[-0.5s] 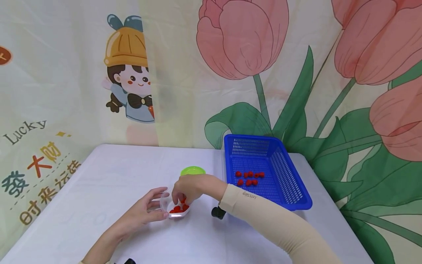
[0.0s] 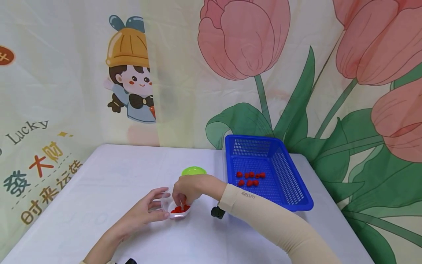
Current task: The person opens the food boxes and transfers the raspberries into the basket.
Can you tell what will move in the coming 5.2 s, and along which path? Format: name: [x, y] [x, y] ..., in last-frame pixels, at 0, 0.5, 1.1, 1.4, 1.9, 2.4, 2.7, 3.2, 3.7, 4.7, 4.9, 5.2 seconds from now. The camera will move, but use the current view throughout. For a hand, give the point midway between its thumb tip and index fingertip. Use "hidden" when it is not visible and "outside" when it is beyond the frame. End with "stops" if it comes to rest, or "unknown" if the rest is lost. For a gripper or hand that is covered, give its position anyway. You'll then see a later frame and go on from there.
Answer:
red raspberry: hidden hidden hidden hidden [183, 207] [185, 202] [186, 201] [204, 185] [237, 169] [259, 176] [259, 177] [260, 180]
right hand: [174, 204] [173, 204] [175, 203] [173, 203] [174, 204] [176, 201] [177, 200] [192, 187] [224, 169] [250, 172] [250, 175] [250, 179]

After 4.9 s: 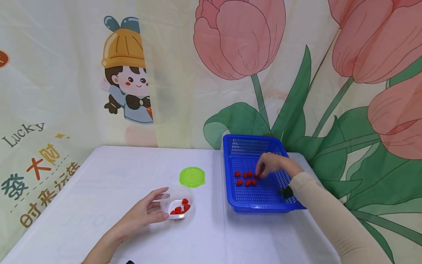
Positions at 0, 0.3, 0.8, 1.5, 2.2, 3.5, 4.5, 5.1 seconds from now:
right hand: [248, 175] [248, 179] [248, 180] [236, 167] [189, 183] [166, 205] stops

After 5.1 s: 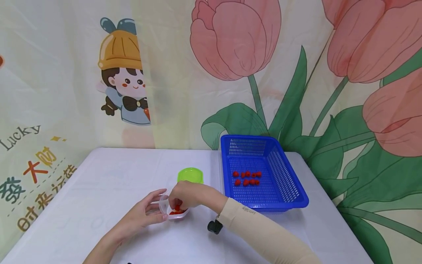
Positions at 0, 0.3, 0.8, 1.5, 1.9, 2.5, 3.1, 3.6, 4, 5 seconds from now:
red raspberry: [177, 208] [179, 204] [193, 189] [236, 166] [251, 166] [260, 173] [262, 180] stops
right hand: [167, 208] [169, 205] [183, 191] [224, 168] [240, 166] [248, 173] [252, 181] [253, 181] [251, 176] [183, 185]

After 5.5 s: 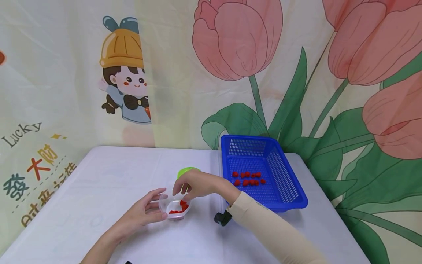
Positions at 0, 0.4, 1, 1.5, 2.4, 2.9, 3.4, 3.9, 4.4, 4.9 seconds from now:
red raspberry: [176, 212] [176, 212] [176, 212] [176, 212] [176, 210] [189, 194] [218, 175] [235, 172] [238, 179] [240, 184]
right hand: [170, 197] [167, 202] [166, 207] [164, 211] [166, 210] [179, 195] [206, 177] [223, 173] [228, 178] [228, 182]

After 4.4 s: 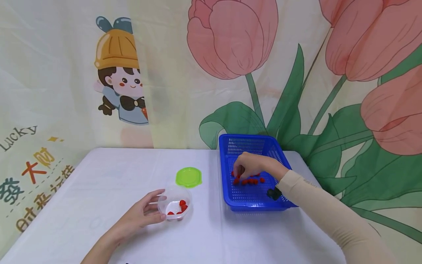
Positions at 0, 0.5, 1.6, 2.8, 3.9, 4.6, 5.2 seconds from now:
red raspberry: [236, 179] [238, 183] [239, 192] stops
right hand: [226, 177] [227, 182] [229, 179] [185, 187] [163, 206] [161, 211] [161, 212]

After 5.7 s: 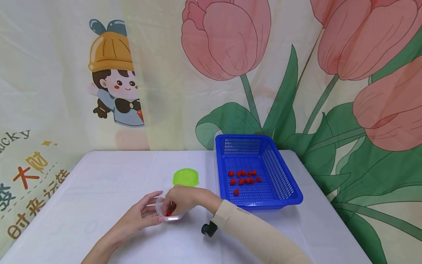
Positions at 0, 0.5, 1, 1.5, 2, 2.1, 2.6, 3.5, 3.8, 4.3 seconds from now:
red raspberry: [169, 213] [174, 205] [194, 189] [220, 177] [238, 175] [240, 177] [242, 183] [242, 188] stops
right hand: [158, 214] [164, 205] [183, 189] [208, 178] [226, 175] [228, 177] [231, 182] [230, 189] stops

